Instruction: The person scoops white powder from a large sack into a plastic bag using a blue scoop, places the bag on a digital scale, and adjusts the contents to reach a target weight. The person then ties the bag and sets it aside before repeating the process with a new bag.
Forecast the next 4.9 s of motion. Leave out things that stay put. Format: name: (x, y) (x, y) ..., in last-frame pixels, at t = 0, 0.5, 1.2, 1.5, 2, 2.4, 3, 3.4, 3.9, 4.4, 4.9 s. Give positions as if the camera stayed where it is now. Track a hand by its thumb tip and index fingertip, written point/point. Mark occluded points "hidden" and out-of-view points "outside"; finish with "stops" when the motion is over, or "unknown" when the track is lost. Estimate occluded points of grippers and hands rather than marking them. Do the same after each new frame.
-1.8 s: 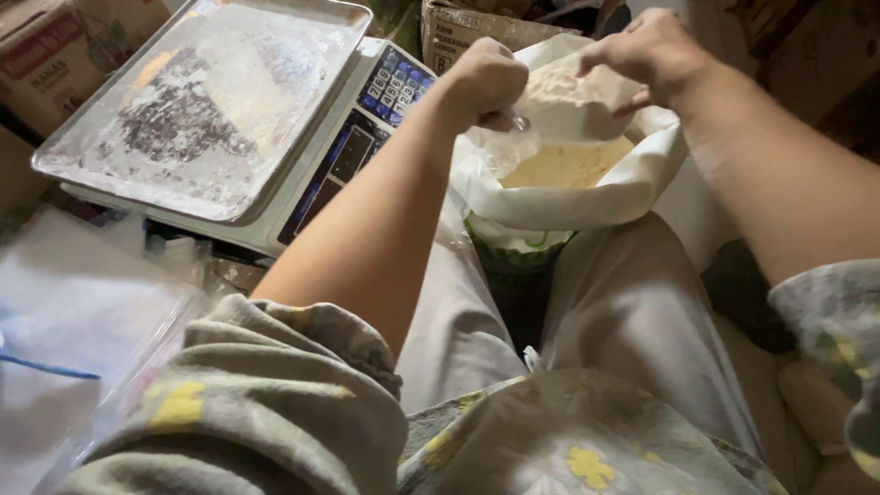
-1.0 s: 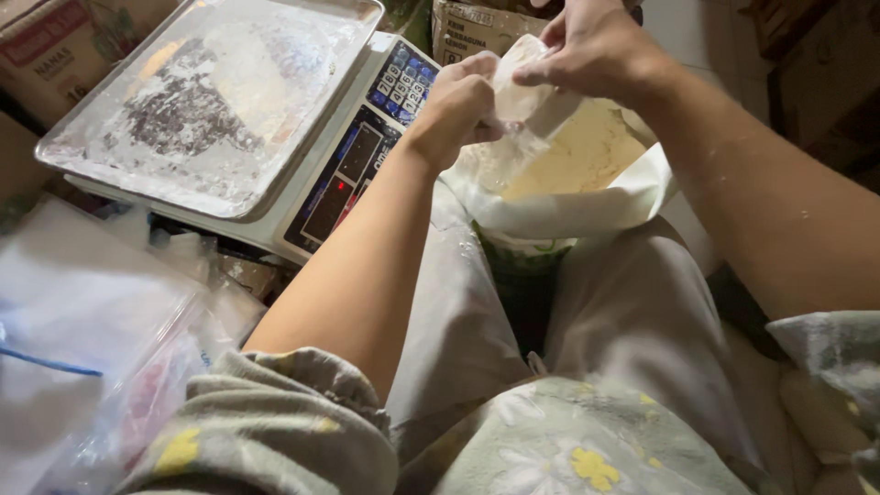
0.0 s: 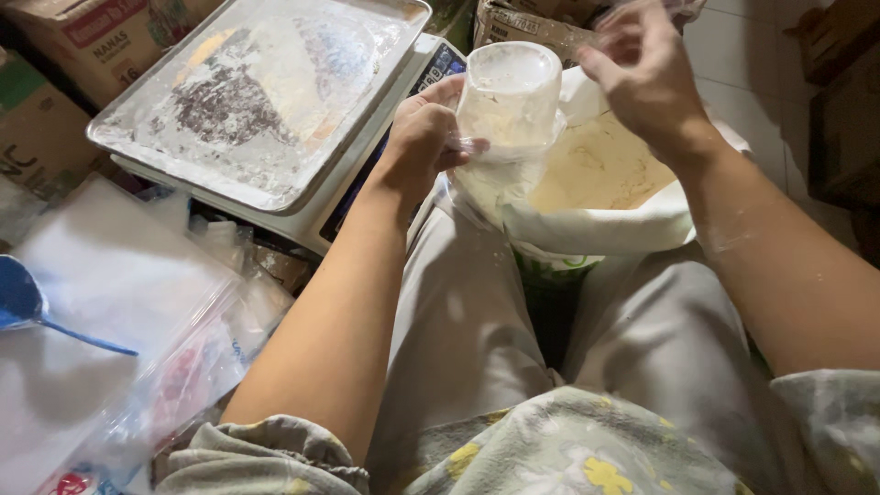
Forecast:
translucent white plastic scoop: (509, 100) (489, 86) (562, 56) (588, 46) (592, 133) (606, 140) hidden hidden hidden hidden (550, 195)
clear plastic bag of powder: (498, 176) (478, 174) (442, 154) (447, 147) (451, 146) (449, 141) (452, 142) (449, 138) stops
left hand: (452, 135)/(480, 79) (435, 119)/(455, 60) (387, 111)/(399, 55) (383, 107)/(394, 54) (389, 113)/(393, 53) (392, 114)/(394, 53) (389, 116)/(393, 58) (387, 115)/(391, 59) stops
right hand: (577, 64)/(605, 28) (465, 118)/(492, 22) unknown

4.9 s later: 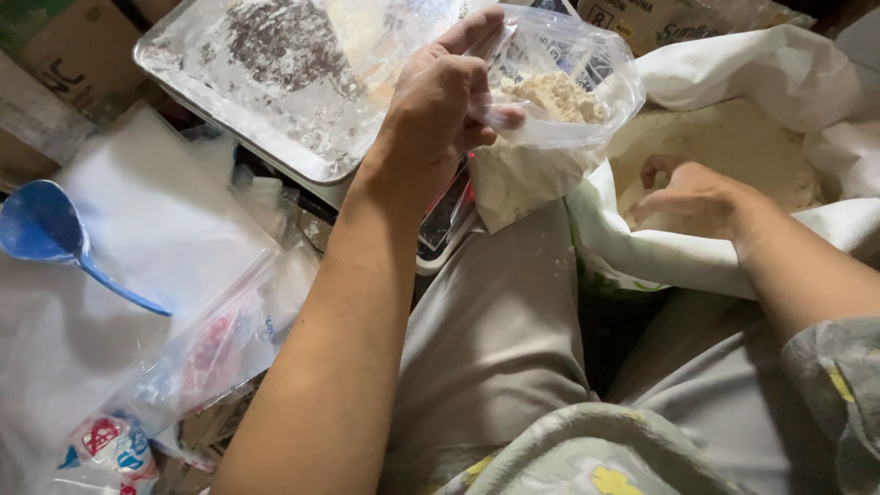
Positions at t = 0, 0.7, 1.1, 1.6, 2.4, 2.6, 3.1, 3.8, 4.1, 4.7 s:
translucent white plastic scoop: (643, 203) hidden hidden (630, 206) (658, 204) (683, 175) (779, 56) (678, 1) (654, 26) (571, 41)
clear plastic bag of powder: (547, 127) (541, 132) (541, 128) (541, 133) (557, 132) (562, 119) (568, 117) (566, 135) (558, 135) (542, 151)
left hand: (476, 90)/(496, 16) (469, 95)/(486, 18) (471, 106)/(490, 24) (471, 114)/(496, 30) (526, 71)/(545, 0) (550, 33)/outside (599, 3)/outside (624, 27)/(617, 13) (558, 35)/outside (510, 52)/outside
right hand: (636, 219)/(647, 193) (670, 180)/(692, 160) (659, 182)/(675, 151) (624, 213)/(618, 173) (707, 198)/(683, 196) (747, 162)/(727, 160) (876, 35)/(862, 34) (639, 39)/outside outside (565, 89)/(545, 63)

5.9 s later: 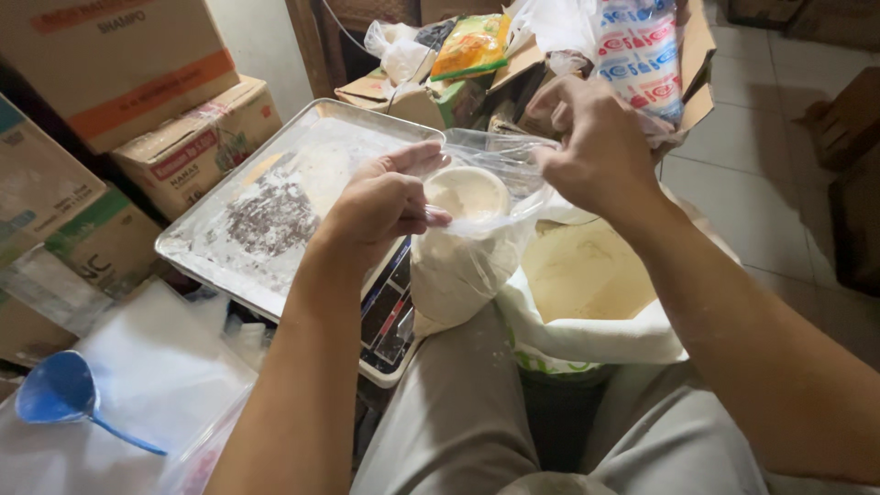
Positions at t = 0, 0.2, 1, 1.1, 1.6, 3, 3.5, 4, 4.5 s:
translucent white plastic scoop: (466, 203) (470, 200) (462, 199) (466, 200) (482, 175) (586, 125) (671, 189) (619, 242) (611, 239)
clear plastic bag of powder: (467, 247) (469, 251) (458, 261) (460, 262) (468, 263) (475, 249) (482, 242) (482, 237) (480, 235)
right hand: (537, 145)/(531, 115) (467, 178)/(455, 150) (464, 236)/(459, 154) (472, 234)/(463, 148) (486, 214)/(481, 106) (650, 106)/(622, 67) (706, 190)/(688, 158) (630, 278)/(590, 234) (627, 273)/(593, 235)

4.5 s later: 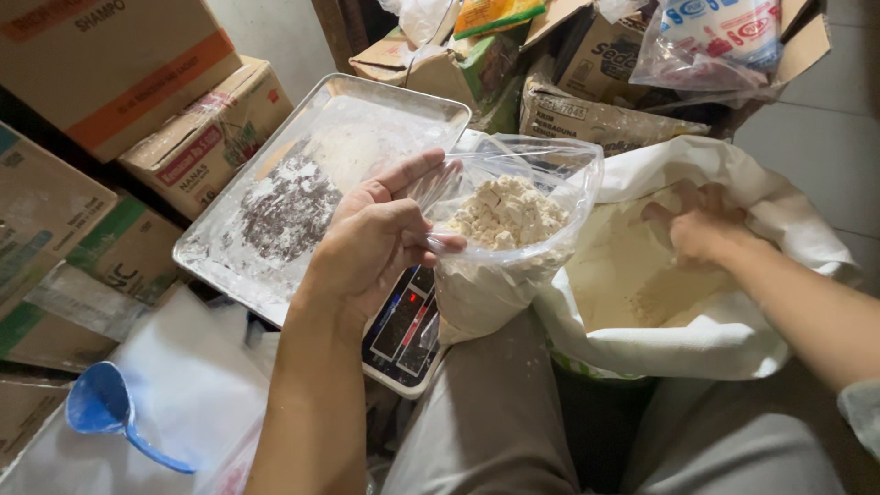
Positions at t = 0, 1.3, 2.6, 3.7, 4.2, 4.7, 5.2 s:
translucent white plastic scoop: (665, 223) hidden (624, 292) (648, 110) (548, 115) (555, 116) (578, 88)
left hand: (422, 219)/(441, 159) (420, 224)/(438, 167) (426, 230)/(446, 166) (474, 155)/(487, 118) (466, 162)/(486, 122) (451, 172)/(475, 121) (444, 172)/(465, 120)
right hand: (683, 263)/(644, 219) (638, 294)/(675, 235) (656, 275)/(653, 278) (713, 61)/(705, 52) (526, 162)/(518, 70) (550, 129)/(555, 30) (580, 77)/outside

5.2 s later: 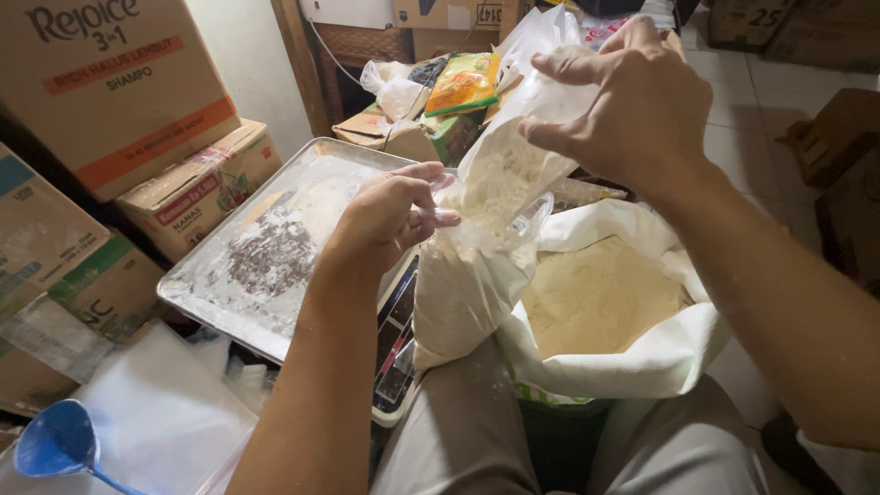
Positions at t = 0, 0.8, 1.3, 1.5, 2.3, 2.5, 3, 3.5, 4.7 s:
translucent white plastic scoop: (525, 144) (554, 189) (613, 271) hidden hidden hidden hidden hidden hidden
clear plastic bag of powder: (472, 278) (467, 278) (464, 272) (465, 275) (467, 285) (467, 278) (464, 234) (386, 163) (282, 194)
left hand: (424, 208)/(440, 169) (416, 211)/(432, 167) (401, 230)/(423, 181) (402, 234)/(423, 186) (432, 224)/(419, 252) (426, 209)/(423, 246) (402, 117)/(396, 158) outside/(275, 23) (126, 68)/(191, 117)
right hand: (527, 137)/(545, 64) (586, 155)/(594, 151) (635, 250)/(649, 249) (606, 229)/(611, 234) (516, 224)/(518, 248) (527, 205)/(522, 228) (549, 90)/(539, 102) outside (283, 74)/(347, 86)

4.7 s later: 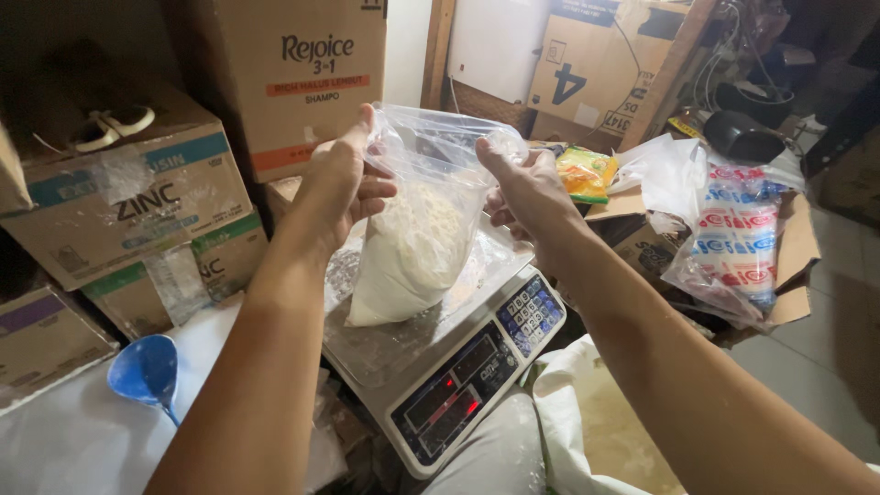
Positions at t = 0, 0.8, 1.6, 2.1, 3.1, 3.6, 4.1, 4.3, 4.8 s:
clear plastic bag of powder: (419, 227) (430, 235) (423, 241) stops
left hand: (367, 108)/(386, 150) (369, 161)/(387, 162) (378, 167)/(363, 178) (578, 298)/(554, 256) outside/(613, 461) (603, 477)/(605, 478) (605, 477)/(609, 478) (607, 485)/(606, 485) outside/(604, 487)
right hand: (480, 146)/(514, 163) (521, 151)/(498, 159) (527, 181)/(502, 188) (609, 293)/(609, 287) (642, 425)/(639, 423) (618, 419)/(622, 422) (630, 426)/(640, 432) (639, 420)/(658, 421) (607, 423)/(608, 423)

